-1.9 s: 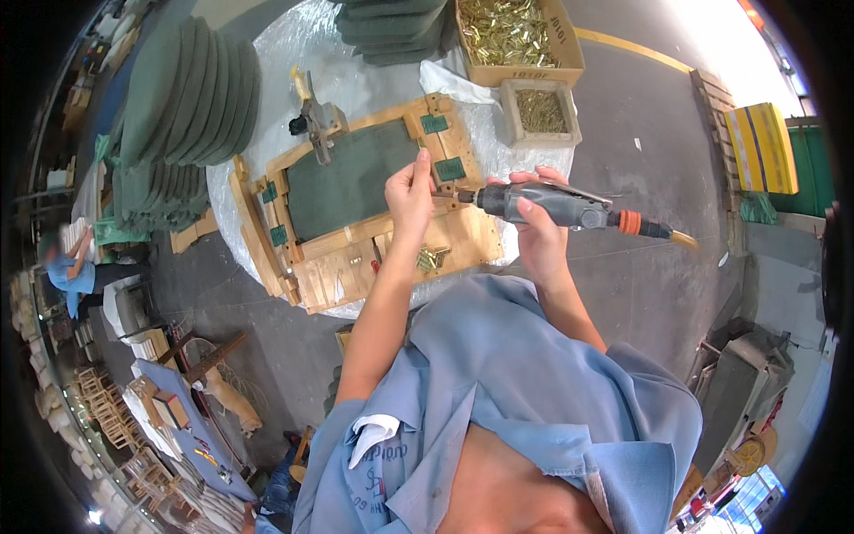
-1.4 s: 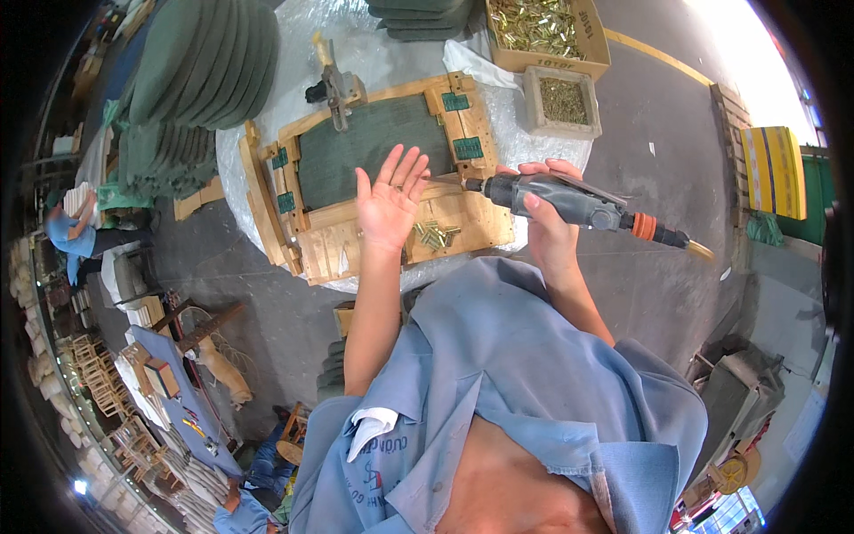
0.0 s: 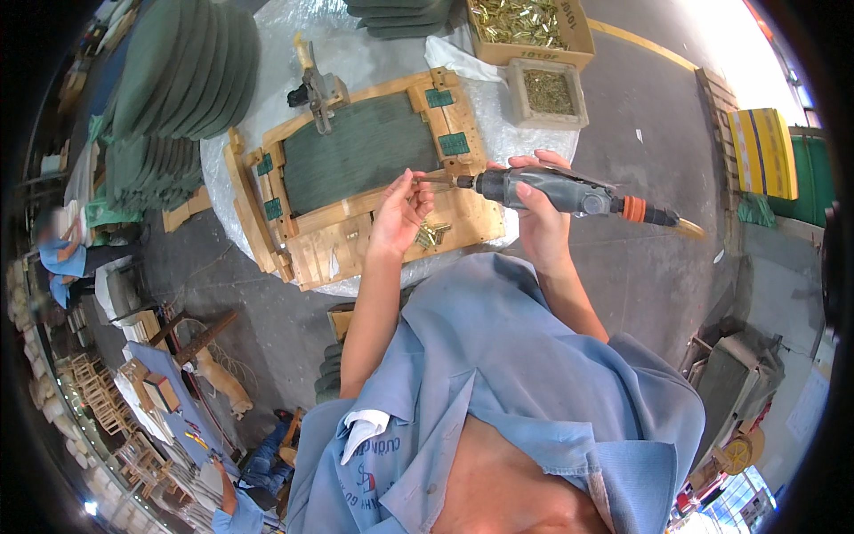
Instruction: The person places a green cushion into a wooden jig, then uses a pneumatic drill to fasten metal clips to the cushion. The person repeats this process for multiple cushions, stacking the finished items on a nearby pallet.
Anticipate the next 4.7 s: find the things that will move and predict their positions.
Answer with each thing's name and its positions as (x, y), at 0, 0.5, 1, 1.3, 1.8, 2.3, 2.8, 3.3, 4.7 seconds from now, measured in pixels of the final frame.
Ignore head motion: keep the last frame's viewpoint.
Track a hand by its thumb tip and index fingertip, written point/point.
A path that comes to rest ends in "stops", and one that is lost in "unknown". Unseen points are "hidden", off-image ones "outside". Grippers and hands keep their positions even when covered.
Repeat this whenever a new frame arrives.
grey pneumatic screwdriver with orange collar: (558, 192) (609, 142) (602, 147) (617, 166) (568, 189) (589, 183) (609, 162) (579, 181) (558, 167)
left hand: (403, 173)/(417, 176) (417, 218)/(429, 219) (415, 230)/(414, 193) (405, 198)/(413, 190) (418, 157)/(432, 158) (419, 172)/(427, 170) (429, 185)/(432, 181) (428, 178)/(426, 177) (434, 198)/(433, 192)
right hand: (519, 187)/(536, 149) (576, 113)/(604, 110) (576, 119)/(600, 119) (596, 136)/(617, 133) (549, 175)/(560, 151) (571, 166)/(585, 148) (582, 129)/(611, 128) (548, 172)/(565, 140) (521, 167)/(530, 136)

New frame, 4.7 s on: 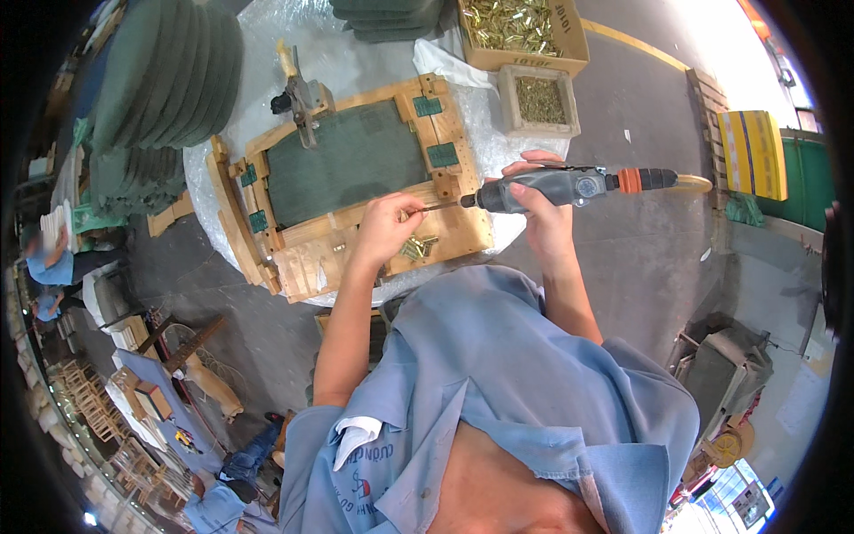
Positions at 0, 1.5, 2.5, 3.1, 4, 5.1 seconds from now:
grey pneumatic screwdriver with orange collar: (552, 188) (450, 87) (529, 237) (545, 238) (544, 206) (497, 117)
left hand: (423, 213)/(422, 207) (415, 152)/(417, 141) (350, 192)/(383, 171) (386, 207)/(401, 203) (391, 202)/(399, 198) (384, 156)/(390, 171)
right hand: (514, 188)/(525, 154) (402, 106)/(414, 77) (476, 235)/(504, 193) (492, 234)/(519, 193) (506, 204)/(525, 164) (449, 118)/(470, 92)

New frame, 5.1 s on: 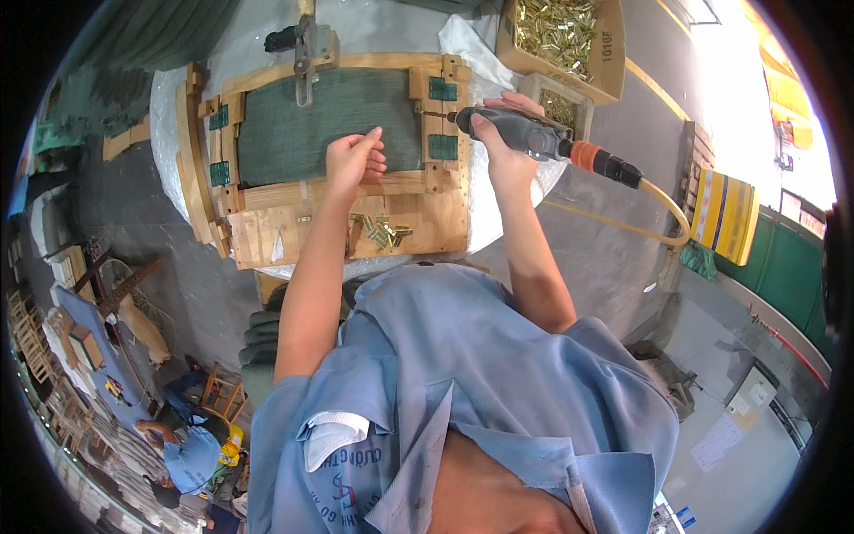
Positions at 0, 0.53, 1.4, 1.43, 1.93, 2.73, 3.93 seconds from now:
grey pneumatic screwdriver with orange collar: (526, 135) (489, 109) (546, 220) (545, 233) (452, 288) (480, 76) (496, 71)
left hand: (379, 130)/(380, 148) (382, 132)/(382, 150) (358, 150)/(374, 155) (353, 155)/(370, 160) (304, 181)/(328, 181) (255, 210)/(269, 208) (258, 223)/(272, 223)
right hand: (474, 118)/(506, 98) (432, 103)/(456, 76) (494, 194)/(530, 168) (494, 210)/(531, 185) (405, 270)/(453, 235) (441, 74)/(469, 52) (457, 61)/(485, 46)

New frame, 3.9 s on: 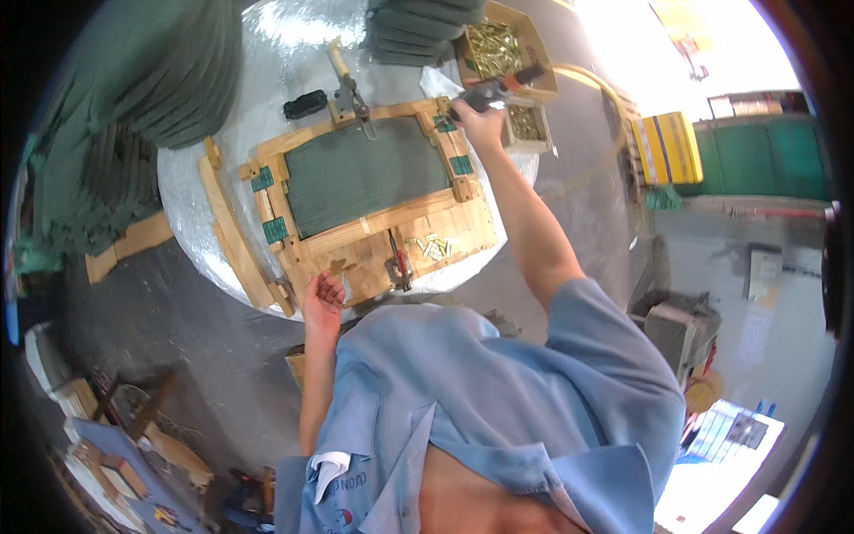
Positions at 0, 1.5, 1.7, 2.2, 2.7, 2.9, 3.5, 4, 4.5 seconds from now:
grey pneumatic screwdriver with orange collar: (486, 95) (412, 237) (422, 237) (429, 224) (395, 166) (359, 142) (366, 125) (331, 135) (333, 135)
left hand: (313, 277)/(326, 274) (297, 266)/(319, 257) (312, 272)/(324, 266) (322, 283)/(328, 280) (279, 224)/(275, 222) (265, 169)/(261, 172) (304, 125)/(297, 129) stops
right hand: (459, 94)/(472, 80) (373, 254)/(379, 203) (383, 252)/(389, 201) (394, 237)/(400, 192) (350, 178)/(368, 138) (313, 158)/(336, 118) (320, 141)/(347, 102) (289, 153)/(311, 117) (288, 155)/(308, 119)

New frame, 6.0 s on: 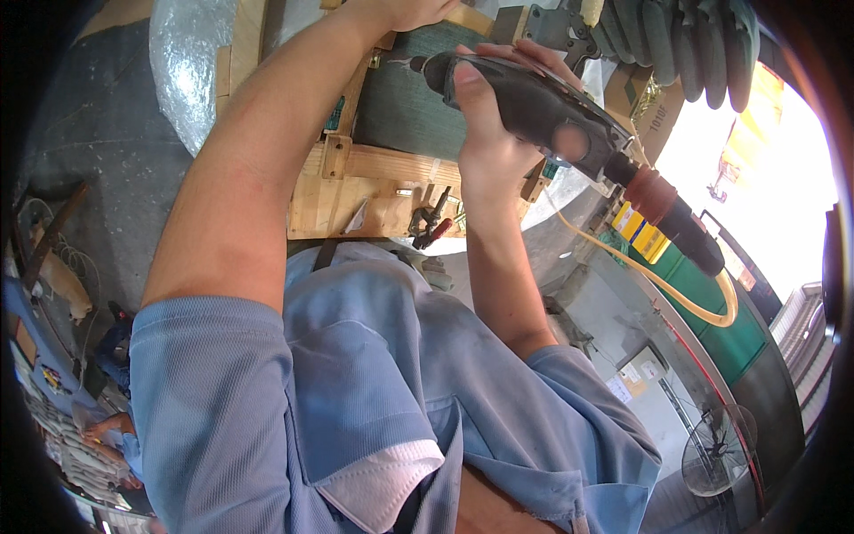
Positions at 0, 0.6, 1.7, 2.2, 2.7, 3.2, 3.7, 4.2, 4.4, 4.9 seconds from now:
grey pneumatic screwdriver with orange collar: (547, 117) (516, 128) (561, 190) (537, 326) (527, 331) (532, 322) (534, 307) (530, 293) (529, 289) (530, 227)
left hand: outside outside (309, 79)/(313, 75) (310, 130)/(367, 111) (330, 139)/(381, 123) (356, 150)/(370, 156) (355, 138)/(367, 139) (352, 125)/(366, 125) (350, 114)/(365, 115) (354, 92)/(373, 90)
right hand: (457, 67)/(528, 44) (430, 87)/(501, 58) (477, 143)/(546, 114) (482, 295)/(552, 273) (473, 310)/(538, 283) (483, 296)/(546, 276) (483, 277)/(547, 257) (474, 260)/(540, 241) (468, 252)/(537, 234) (455, 187)/(526, 164)

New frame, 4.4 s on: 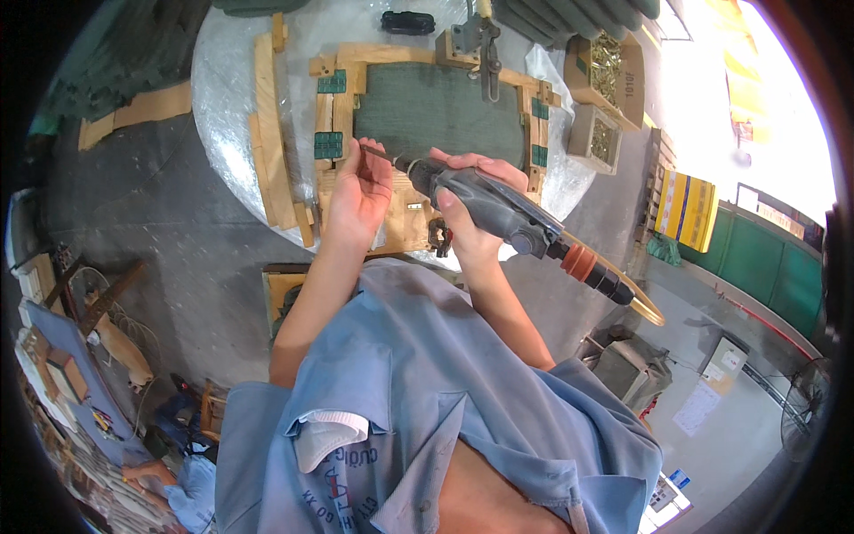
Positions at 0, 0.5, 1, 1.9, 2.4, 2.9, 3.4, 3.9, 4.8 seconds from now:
grey pneumatic screwdriver with orange collar: (502, 212) (481, 160) (491, 142) (479, 126) (456, 86) (445, 72) (435, 62) (471, 81) (550, 168)
left hand: (350, 144)/(360, 142) (350, 129)/(364, 126) (349, 127)/(358, 124) (364, 120)/(319, 107) (363, 118)/(326, 105) (363, 118)/(326, 103) (365, 119)/(326, 104) (363, 117)/(325, 103) (346, 121)/(307, 106)
right hand: (436, 193)/(485, 161) (415, 151)/(456, 116) (428, 136)/(467, 104) (421, 113)/(457, 85) (394, 87)/(426, 54) (388, 80)/(414, 48) (380, 76)/(399, 46) (416, 90)/(443, 56) (568, 183)/(546, 159)

